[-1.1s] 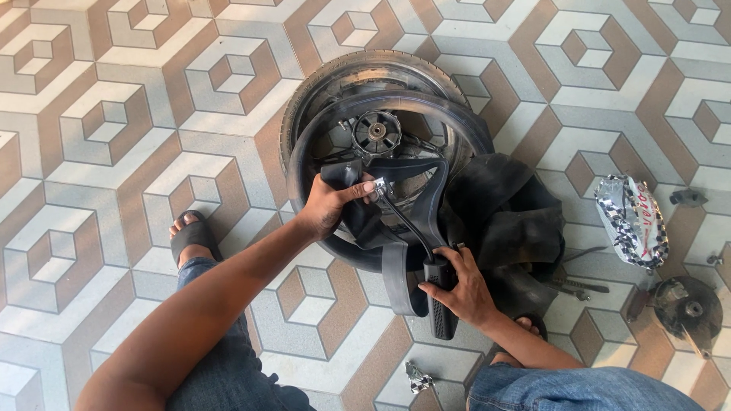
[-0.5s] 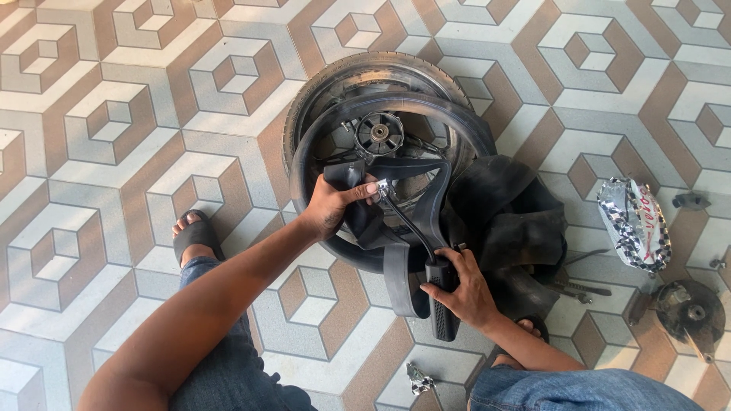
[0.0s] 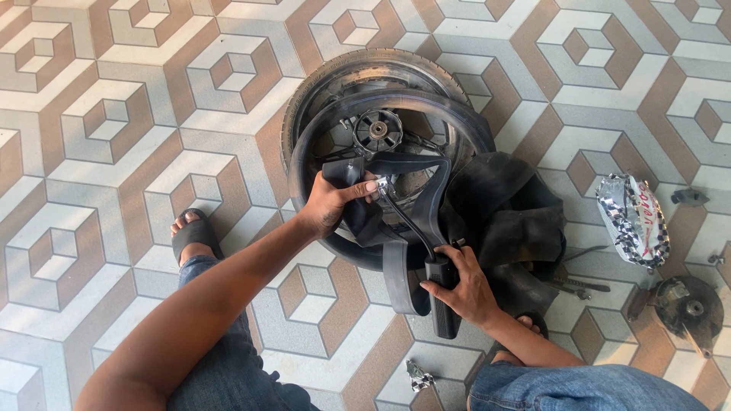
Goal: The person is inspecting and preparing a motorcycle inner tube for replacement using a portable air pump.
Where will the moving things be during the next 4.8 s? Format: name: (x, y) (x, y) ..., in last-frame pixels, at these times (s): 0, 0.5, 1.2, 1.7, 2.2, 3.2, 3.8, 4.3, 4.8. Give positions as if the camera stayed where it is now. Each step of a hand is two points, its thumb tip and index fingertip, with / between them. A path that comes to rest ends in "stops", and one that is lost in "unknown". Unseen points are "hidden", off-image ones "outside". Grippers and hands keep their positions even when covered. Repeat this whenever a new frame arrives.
deflated black inner tube: (368, 216) (368, 215) (367, 218) (380, 212) (385, 213) (400, 196) (402, 196) stops
black portable air pump with hose: (441, 289) (442, 287) (449, 286) (459, 278) (458, 277) (455, 240) (446, 229) stops
left hand: (381, 185)/(376, 179) (383, 186)/(378, 178) (384, 184)/(379, 176) (390, 195)/(387, 180) (393, 197)/(389, 184) (417, 216)/(407, 201) (422, 217)/(417, 205) (430, 220)/(416, 210) (431, 227)/(417, 215)
right hand: (422, 283)/(435, 247) (423, 279)/(436, 243) (428, 278)/(441, 242) (438, 270)/(451, 231) (436, 271)/(450, 233) (441, 251)/(467, 208) (449, 224)/(452, 206) (439, 220)/(434, 212) (438, 218)/(434, 210)

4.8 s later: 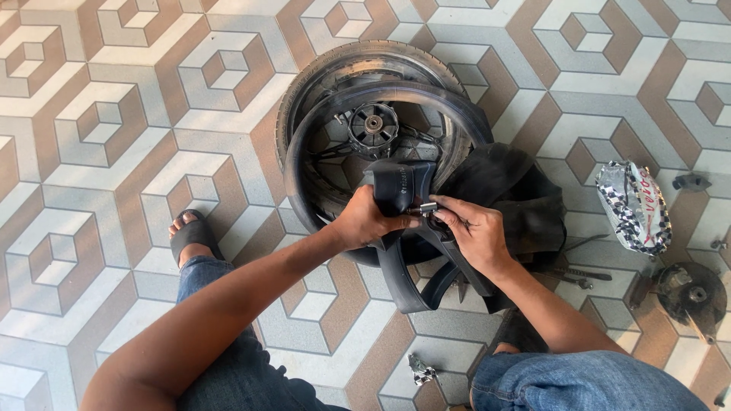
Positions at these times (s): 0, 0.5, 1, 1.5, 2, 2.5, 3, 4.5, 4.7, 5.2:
right hand: (435, 211)/(431, 203) (430, 209)/(426, 202) (429, 212)/(427, 204) (432, 210)/(427, 202) (432, 210)/(429, 201) (433, 211)/(427, 201) (433, 212)/(427, 199) (441, 254)/(451, 209) (431, 242)/(439, 212) (423, 228)/(435, 217)

